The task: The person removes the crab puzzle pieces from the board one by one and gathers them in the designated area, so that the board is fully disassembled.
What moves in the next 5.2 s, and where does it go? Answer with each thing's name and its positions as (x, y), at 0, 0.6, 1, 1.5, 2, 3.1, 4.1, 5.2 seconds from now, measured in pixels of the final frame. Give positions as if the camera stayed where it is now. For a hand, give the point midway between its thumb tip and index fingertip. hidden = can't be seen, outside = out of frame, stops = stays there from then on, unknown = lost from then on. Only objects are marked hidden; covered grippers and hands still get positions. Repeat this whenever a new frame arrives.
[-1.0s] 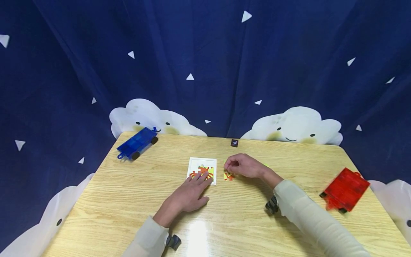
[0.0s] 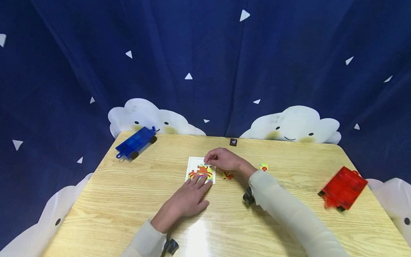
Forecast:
orange crab body puzzle piece: (202, 170) (202, 170) (202, 170) (202, 169) (202, 169) (202, 169) (218, 166) (247, 178)
right hand: (208, 162) (207, 162) (206, 163) (205, 163) (205, 163) (203, 162) (219, 158) (247, 171)

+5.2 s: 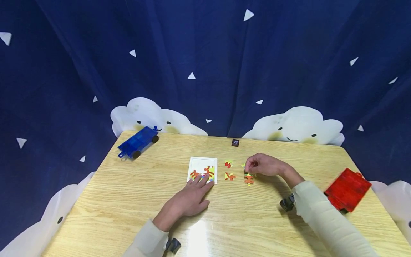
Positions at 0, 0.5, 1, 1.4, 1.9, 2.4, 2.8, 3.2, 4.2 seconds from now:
right hand: (249, 172) (249, 171) (245, 170) (229, 166) (213, 165) (212, 165) (212, 166) (211, 166) (210, 164)

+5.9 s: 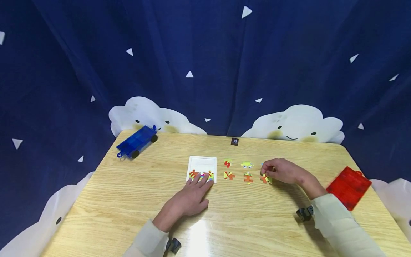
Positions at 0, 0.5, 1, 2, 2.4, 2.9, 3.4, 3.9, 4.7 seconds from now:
right hand: (266, 174) (266, 173) (265, 172) (216, 168) (203, 172) (200, 173) stops

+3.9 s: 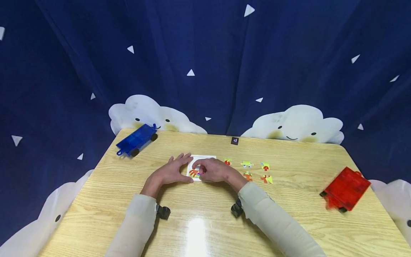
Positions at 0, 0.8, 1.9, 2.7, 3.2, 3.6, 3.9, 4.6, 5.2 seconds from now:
corner puzzle piece with crab legs: (194, 173) (194, 173) (193, 173) (217, 183) (230, 188) stops
right hand: (199, 172) (200, 173) (196, 168) (219, 175) (232, 182) (232, 183) (232, 183) (230, 176) (206, 171)

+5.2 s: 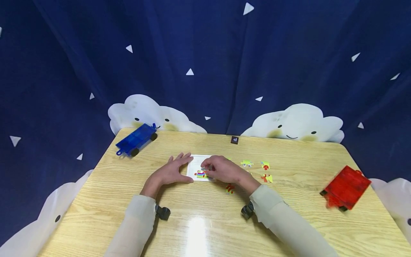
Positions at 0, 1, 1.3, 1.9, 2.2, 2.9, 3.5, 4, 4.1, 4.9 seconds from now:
rainbow striped puzzle piece: (200, 174) (201, 174) (201, 174) (201, 174) (201, 175) (204, 176) (227, 183) (249, 189) stops
right hand: (206, 170) (206, 173) (206, 174) (206, 173) (202, 171) (206, 169) (228, 176) (249, 184) stops

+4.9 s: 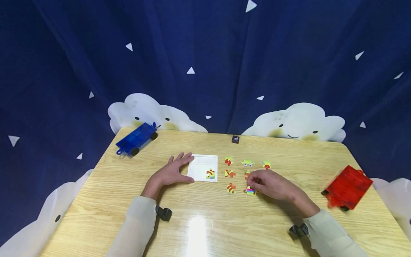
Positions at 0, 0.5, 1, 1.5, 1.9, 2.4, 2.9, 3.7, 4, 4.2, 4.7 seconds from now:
yellow-green corner puzzle piece with crab legs: (211, 174) (211, 174) (211, 174) (211, 174) (210, 172) (211, 173) (210, 173) (210, 174) (211, 174) (212, 173) (239, 179)
right hand: (251, 186) (249, 180) (230, 172) (211, 170) (206, 172) (208, 175) (209, 176) (210, 170) (212, 167) (214, 167) (240, 174)

